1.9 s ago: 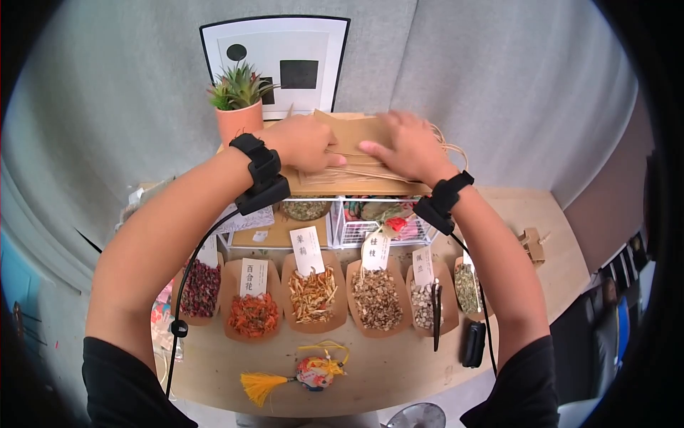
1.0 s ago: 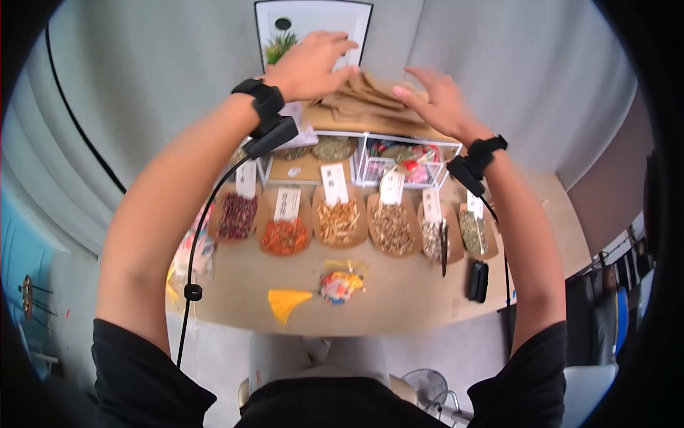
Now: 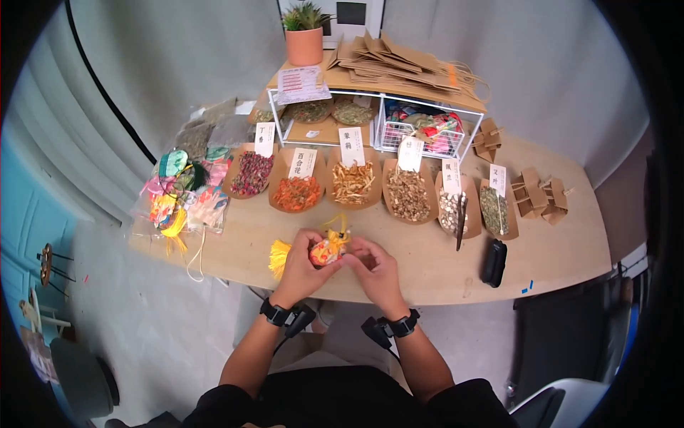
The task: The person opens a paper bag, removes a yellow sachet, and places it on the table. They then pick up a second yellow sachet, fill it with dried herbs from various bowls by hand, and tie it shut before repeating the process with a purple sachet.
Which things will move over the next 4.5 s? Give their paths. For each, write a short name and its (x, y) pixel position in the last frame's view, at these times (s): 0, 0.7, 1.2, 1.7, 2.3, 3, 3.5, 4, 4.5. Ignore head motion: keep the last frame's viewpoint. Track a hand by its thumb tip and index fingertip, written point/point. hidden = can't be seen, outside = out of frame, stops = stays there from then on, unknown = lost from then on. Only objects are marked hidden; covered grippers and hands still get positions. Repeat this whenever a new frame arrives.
floral sachet with yellow tassel: (326, 251) (310, 245) (320, 246) (312, 245) (320, 254) (327, 251) (323, 251) hidden hidden
bunch of colorful sachets: (173, 193) (173, 193) (173, 193) (173, 193) (173, 193) (173, 193) (167, 190) (167, 180) (175, 185)
left hand: (340, 262)/(322, 240) (321, 251)/(305, 237) (314, 244)/(313, 233) (319, 241)/(313, 235) (322, 252)/(319, 244) (314, 247)/(313, 234) (168, 214)/(155, 211) (161, 166)/(160, 168) (174, 180)/(166, 174)
right hand: (346, 261)/(353, 238) (338, 185)/(340, 179) (328, 250)/(329, 241) (329, 261)/(329, 256) (331, 254)/(333, 249) (340, 245)/(344, 246) (338, 247)/(342, 246) unknown

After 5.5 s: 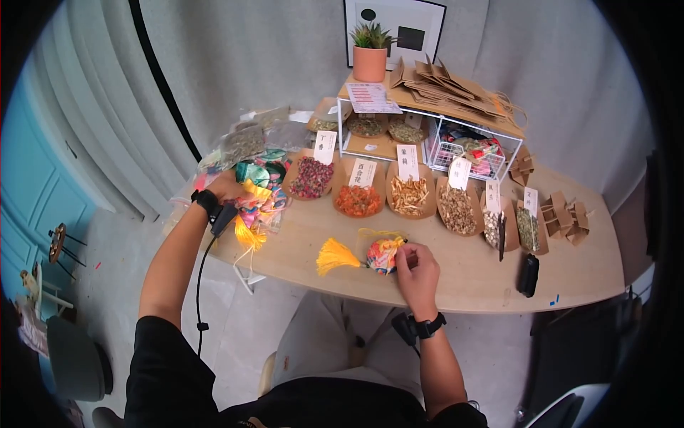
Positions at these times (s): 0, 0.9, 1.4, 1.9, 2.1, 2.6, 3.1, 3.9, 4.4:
bunch of colorful sachets: (248, 193) (400, 186) (455, 190) (469, 150) (464, 139) stops
left hand: (250, 195)/(247, 183) (416, 192)/(410, 152) (468, 174)/(468, 158) (472, 155)/(468, 163) (469, 142)/(470, 149) (466, 139)/(466, 136) (442, 161)/(450, 158) (430, 111)/(428, 109) (455, 125)/(453, 121)
right hand: (401, 251)/(404, 251) (384, 216)/(401, 177) (456, 184)/(457, 174) (471, 137)/(466, 139) (470, 129)/(462, 130) (474, 152)/(474, 143) (470, 172)/(465, 165) (462, 260)/(456, 256) (459, 260)/(454, 256)

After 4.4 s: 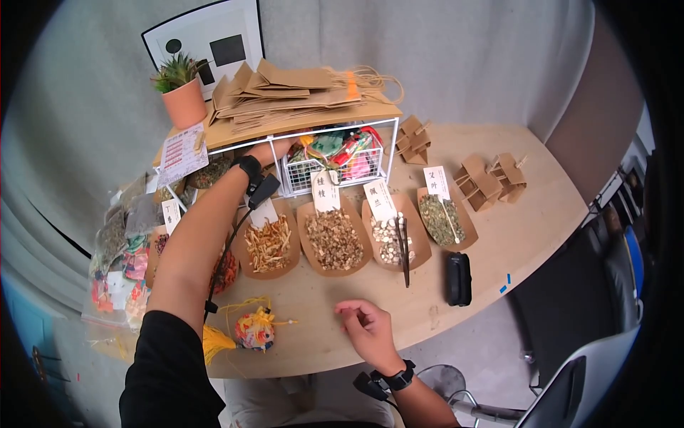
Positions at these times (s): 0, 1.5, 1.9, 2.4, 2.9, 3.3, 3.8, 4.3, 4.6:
floral sachet with yellow tassel: (254, 330) (254, 330) (254, 330) (263, 323) (263, 320) (270, 328) (271, 336) stops
left hand: (304, 133)/(303, 127) (271, 167)/(278, 155) (197, 271)/(197, 246) (265, 344)/(246, 318) (262, 343)/(236, 308) (250, 339)/(247, 318) (256, 340)/(253, 328) (259, 340)/(257, 330) (265, 343)/(260, 333)
right hand: (345, 311)/(337, 308) (344, 310)/(336, 310) (341, 307)/(335, 309) (288, 322)/(291, 311) (262, 336)/(262, 314) (266, 343)/(267, 322) (265, 337)/(267, 329) (263, 331)/(273, 329) (268, 337)/(275, 333)

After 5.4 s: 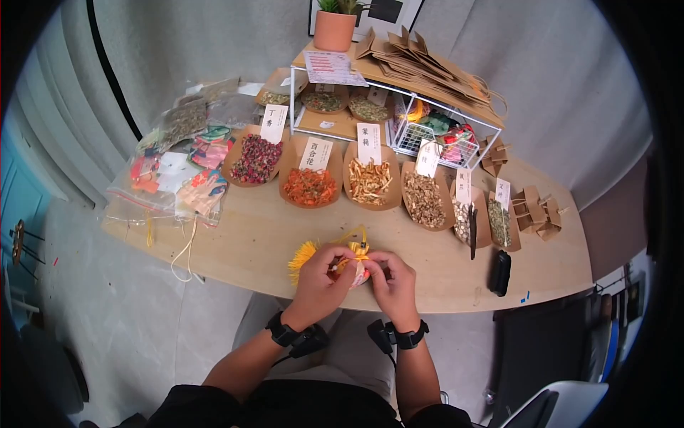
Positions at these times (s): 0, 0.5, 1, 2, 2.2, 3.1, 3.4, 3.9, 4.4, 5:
left hand: (353, 263)/(350, 257) (355, 266)/(348, 261) (357, 263)/(344, 260) (326, 236)/(337, 240) (332, 243)/(322, 221) (338, 269)/(334, 261) (336, 270)/(332, 265) (352, 286)/(344, 268) (345, 284)/(344, 275) (334, 281)/(335, 269)
right hand: (365, 263)/(371, 255) (372, 264)/(379, 248) (369, 264)/(373, 257) (365, 267)/(377, 249) (367, 266)/(380, 251) (367, 279)/(371, 271) (360, 282)/(367, 267) (383, 286)/(374, 280) (378, 291)/(376, 284) (383, 289)/(370, 277)

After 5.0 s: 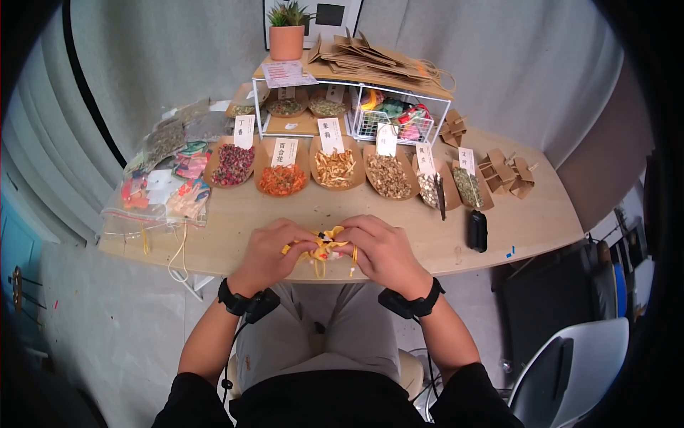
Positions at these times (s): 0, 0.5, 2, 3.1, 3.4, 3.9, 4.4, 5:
left hand: (311, 249)/(310, 237) (323, 250)/(324, 240) (313, 252)/(313, 242) (317, 256)/(305, 245) (320, 257)/(300, 249) (322, 269)/(308, 211) (318, 260)/(310, 223) (322, 255)/(306, 221)
right hand: (355, 249)/(340, 237) (349, 249)/(343, 239) (350, 253)/(336, 245) (336, 253)/(345, 244) (335, 249)/(343, 241) (348, 242)/(333, 235) (323, 261)/(328, 245) (346, 234)/(343, 230)

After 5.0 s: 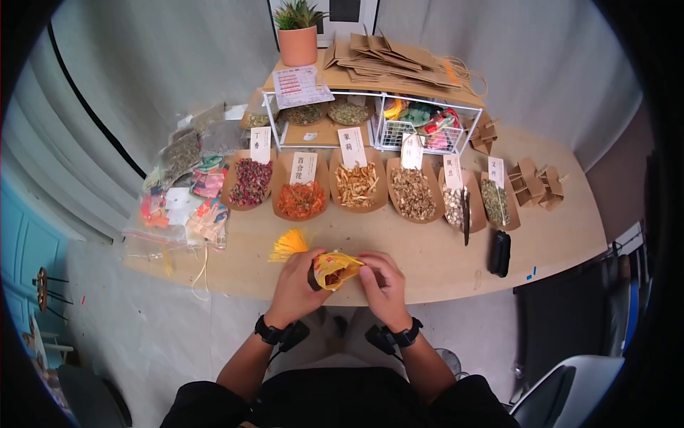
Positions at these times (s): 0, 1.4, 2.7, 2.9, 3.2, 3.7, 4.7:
floral sachet with yellow tassel: (335, 270) (320, 249) (308, 250) (306, 257) (279, 230) (323, 187) (330, 208)
left hand: (339, 284)/(323, 252) (323, 268)/(309, 249) (317, 265)/(285, 229) (319, 271)/(307, 241) (300, 242)/(292, 222) (328, 194)/(325, 170) (322, 220)/(336, 187)
right hand: (362, 269)/(360, 264) (416, 421)/(418, 407) (333, 241)/(331, 226) (338, 240)/(337, 225) (364, 236)/(360, 231) (357, 242)/(352, 239) (341, 212)/(340, 202)

